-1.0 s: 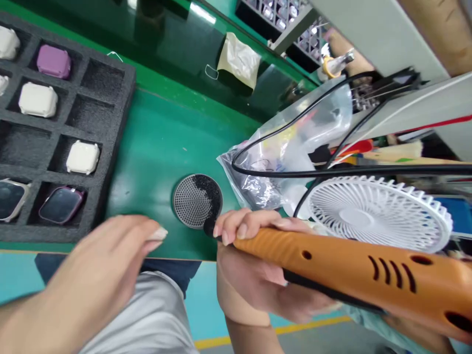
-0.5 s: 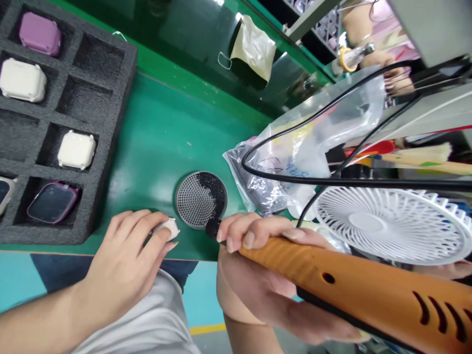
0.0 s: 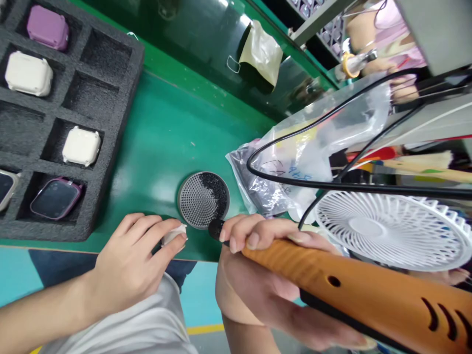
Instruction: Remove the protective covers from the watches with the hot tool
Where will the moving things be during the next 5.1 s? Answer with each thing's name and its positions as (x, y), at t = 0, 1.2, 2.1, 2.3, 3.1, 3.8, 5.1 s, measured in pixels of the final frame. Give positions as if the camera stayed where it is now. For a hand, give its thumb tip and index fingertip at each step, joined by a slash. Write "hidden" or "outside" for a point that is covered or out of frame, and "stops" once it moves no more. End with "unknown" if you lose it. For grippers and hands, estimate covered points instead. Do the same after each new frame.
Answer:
orange electric screwdriver: (350, 287) (264, 281) (249, 273) (258, 281) (363, 319) (334, 299) (264, 283)
left hand: (169, 246)/(185, 238) (173, 248)/(187, 238) (174, 249)/(186, 239) (175, 249)/(185, 240) (180, 254)/(183, 233) (173, 253)/(184, 241) (179, 255)/(184, 241)
right hand: outside/(310, 245) (277, 291)/(241, 273) (252, 269)/(242, 278) (262, 264)/(237, 263) outside/(307, 258) outside/(286, 246) (293, 306)/(269, 269)

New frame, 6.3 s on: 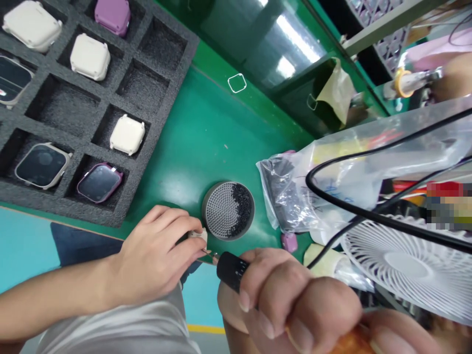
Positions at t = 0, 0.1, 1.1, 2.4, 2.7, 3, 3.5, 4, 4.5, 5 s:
orange electric screwdriver: (332, 332) (334, 334) (335, 330) (312, 308) (294, 296) (288, 296) outside (420, 333) (378, 345) (343, 320)
left hand: (199, 249)/(206, 242) (199, 249)/(205, 243) (200, 251)/(206, 241) (202, 254)/(205, 243) (200, 254)/(204, 244) (200, 254)/(204, 243) (193, 260)/(204, 249) (187, 251)/(201, 245) (195, 253)/(208, 245) (197, 252)/(208, 246)
right hand: outside/(355, 346) outside/(349, 342) outside/(373, 339) (347, 330)/(317, 281) (337, 322)/(309, 288) (304, 299)/(277, 289) unknown

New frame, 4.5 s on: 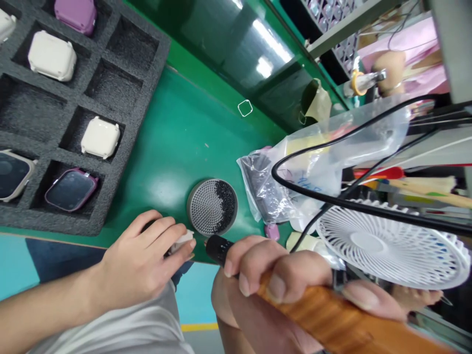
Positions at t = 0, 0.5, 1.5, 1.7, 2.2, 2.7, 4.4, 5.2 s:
orange electric screwdriver: (332, 317) (306, 298) (373, 305) (364, 295) (347, 313) (305, 293) hidden (462, 348)
cream smartwatch: (181, 242) (180, 240) (180, 240) (178, 235) (179, 238) (179, 237) (17, 111) (26, 113)
left hand: (181, 252)/(193, 243) (182, 251)/(193, 244) (176, 256)/(192, 241) (182, 250)/(188, 233) (186, 253)/(192, 243) (182, 252)/(189, 242) (17, 72)/(22, 84) (96, 137)/(81, 108)
right hand: outside/(365, 303) (333, 328)/(321, 285) outside/(358, 253) (421, 350)/(333, 252) outside/(359, 281) (334, 308)/(313, 267) unknown

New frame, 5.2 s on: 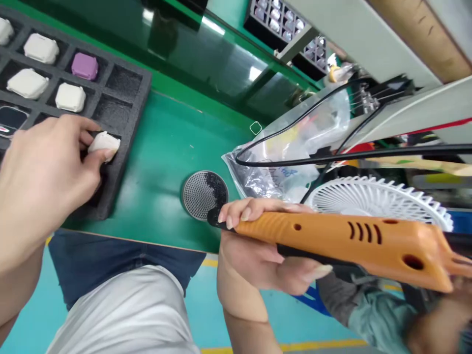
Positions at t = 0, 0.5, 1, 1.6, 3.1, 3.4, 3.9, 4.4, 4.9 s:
orange electric screwdriver: (332, 239) (311, 228) (301, 240) (260, 236) (291, 220) (286, 216) (285, 229) (252, 231) (240, 232)
cream smartwatch: (104, 146) (171, 218) (179, 227) (180, 227) (176, 226) (178, 225) stops
left hand: (103, 146)/(93, 129) (170, 222)/(175, 213) (177, 236)/(189, 229) (180, 235)/(189, 227) stops
right hand: (334, 268)/(295, 208) (324, 255)/(282, 205) (353, 274)/(291, 214) (279, 239)/(253, 210) (313, 243)/(273, 195) (306, 242)/(267, 195) (327, 252)/(275, 202) (282, 247)/(251, 209) (268, 235)/(243, 211)

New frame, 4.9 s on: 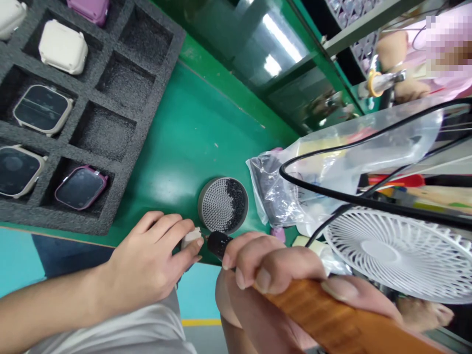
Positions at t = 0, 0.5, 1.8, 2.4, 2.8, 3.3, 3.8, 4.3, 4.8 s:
orange electric screwdriver: (324, 317) (305, 320) (425, 325) (367, 329) (355, 325) (327, 321) (430, 328) (411, 312) (421, 347)
left hand: (193, 255)/(200, 243) (191, 253)/(197, 243) (180, 250)/(199, 240) (183, 250)/(200, 239) (183, 251)/(200, 239) (184, 248)/(198, 239) (170, 249)/(200, 241) (193, 252)/(199, 233) (184, 254)/(201, 241)
right hand: (377, 335)/(343, 294) (303, 290)/(258, 294) unknown

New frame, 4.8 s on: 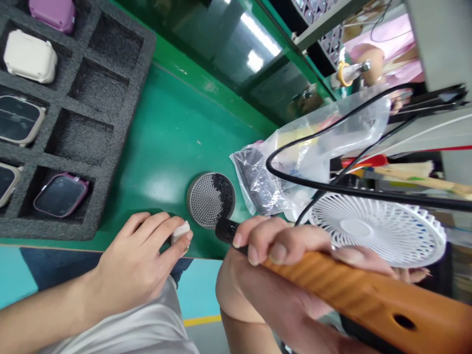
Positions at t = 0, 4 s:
orange electric screwdriver: (358, 297) (470, 333)
cream smartwatch: (179, 232) (73, 142)
cream smartwatch: (30, 56) outside
left hand: (175, 251)/(190, 236) (67, 85)/(18, 29)
right hand: (460, 344)/(343, 246) outside/(376, 271)

